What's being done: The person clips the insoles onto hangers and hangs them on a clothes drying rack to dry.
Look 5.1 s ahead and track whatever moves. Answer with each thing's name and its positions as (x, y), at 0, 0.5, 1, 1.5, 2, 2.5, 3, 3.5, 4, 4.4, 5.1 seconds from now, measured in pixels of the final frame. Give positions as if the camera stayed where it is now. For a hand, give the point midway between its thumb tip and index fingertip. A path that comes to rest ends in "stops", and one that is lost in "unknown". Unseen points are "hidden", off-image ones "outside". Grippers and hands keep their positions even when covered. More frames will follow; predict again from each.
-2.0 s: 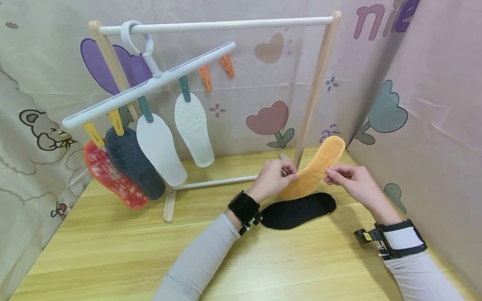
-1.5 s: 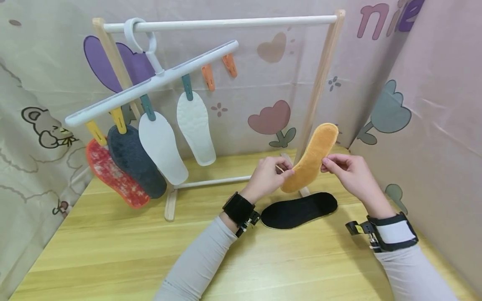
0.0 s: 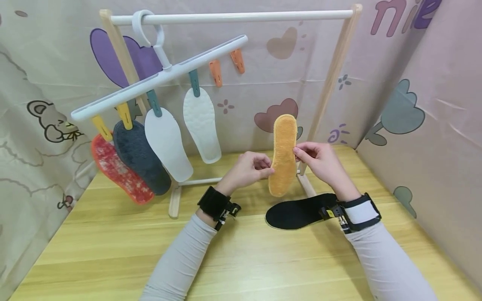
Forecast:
orange insole: (284, 156) (274, 155) (266, 155) (262, 152) (259, 152) (256, 158) (252, 168) (250, 169) (251, 163) (255, 153) (255, 141)
left hand: (278, 172) (269, 161) (263, 156) (259, 157) (257, 159) (254, 163) (255, 167) (253, 167) (247, 164) (240, 156) (242, 156)
right hand: (298, 151) (289, 150) (280, 149) (275, 147) (275, 146) (275, 145) (259, 158) (257, 163) (264, 155) (275, 146) (277, 138)

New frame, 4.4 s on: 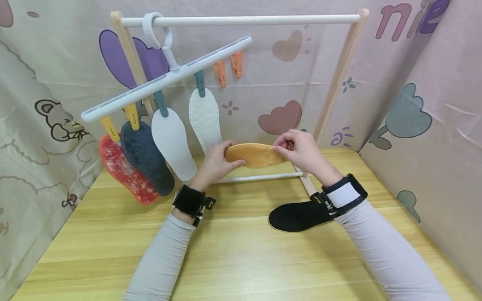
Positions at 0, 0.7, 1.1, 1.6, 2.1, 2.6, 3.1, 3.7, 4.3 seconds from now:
orange insole: (260, 155) (260, 143) (254, 140) (251, 139) (247, 141) (244, 140) (240, 140) (235, 135) (234, 131)
left hand: (245, 157) (246, 157) (248, 152) (242, 147) (237, 142) (237, 144) (233, 142) (228, 137) (226, 134)
right hand: (279, 148) (282, 140) (275, 140) (271, 141) (265, 147) (260, 147) (256, 146) (249, 111) (225, 72)

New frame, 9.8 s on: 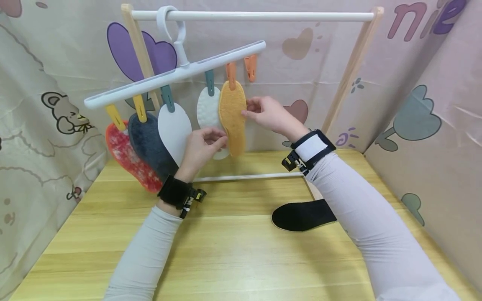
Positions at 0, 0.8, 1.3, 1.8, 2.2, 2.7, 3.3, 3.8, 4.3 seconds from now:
left hand: (229, 137) (244, 154) (259, 169) (269, 182) (274, 190) (280, 203) (284, 212) (284, 216) (283, 216)
right hand: (245, 108) (259, 146) (276, 171) (290, 190) (298, 200) (302, 206) stops

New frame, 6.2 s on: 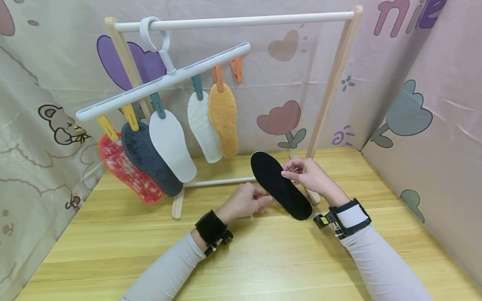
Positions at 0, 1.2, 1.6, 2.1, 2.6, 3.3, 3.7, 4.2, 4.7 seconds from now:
black insole: (281, 186) (270, 181) (265, 176) (260, 169) (258, 159) (253, 148) (250, 142) (248, 137) (245, 131)
left hand: (275, 204) (266, 190) (260, 185) (255, 176) (253, 167) (248, 156) (245, 150) (242, 145) (240, 139)
right hand: (287, 175) (283, 172) (278, 168) (273, 160) (272, 151) (267, 140) (264, 134) (262, 128) (259, 119)

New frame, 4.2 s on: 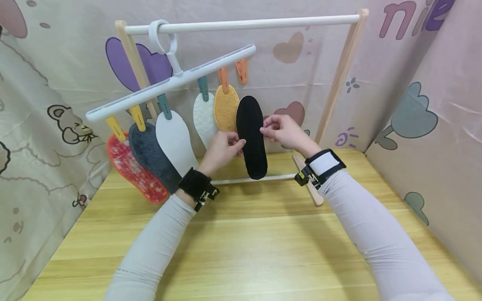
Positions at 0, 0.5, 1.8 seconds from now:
right hand: (266, 129) (264, 120) (244, 60)

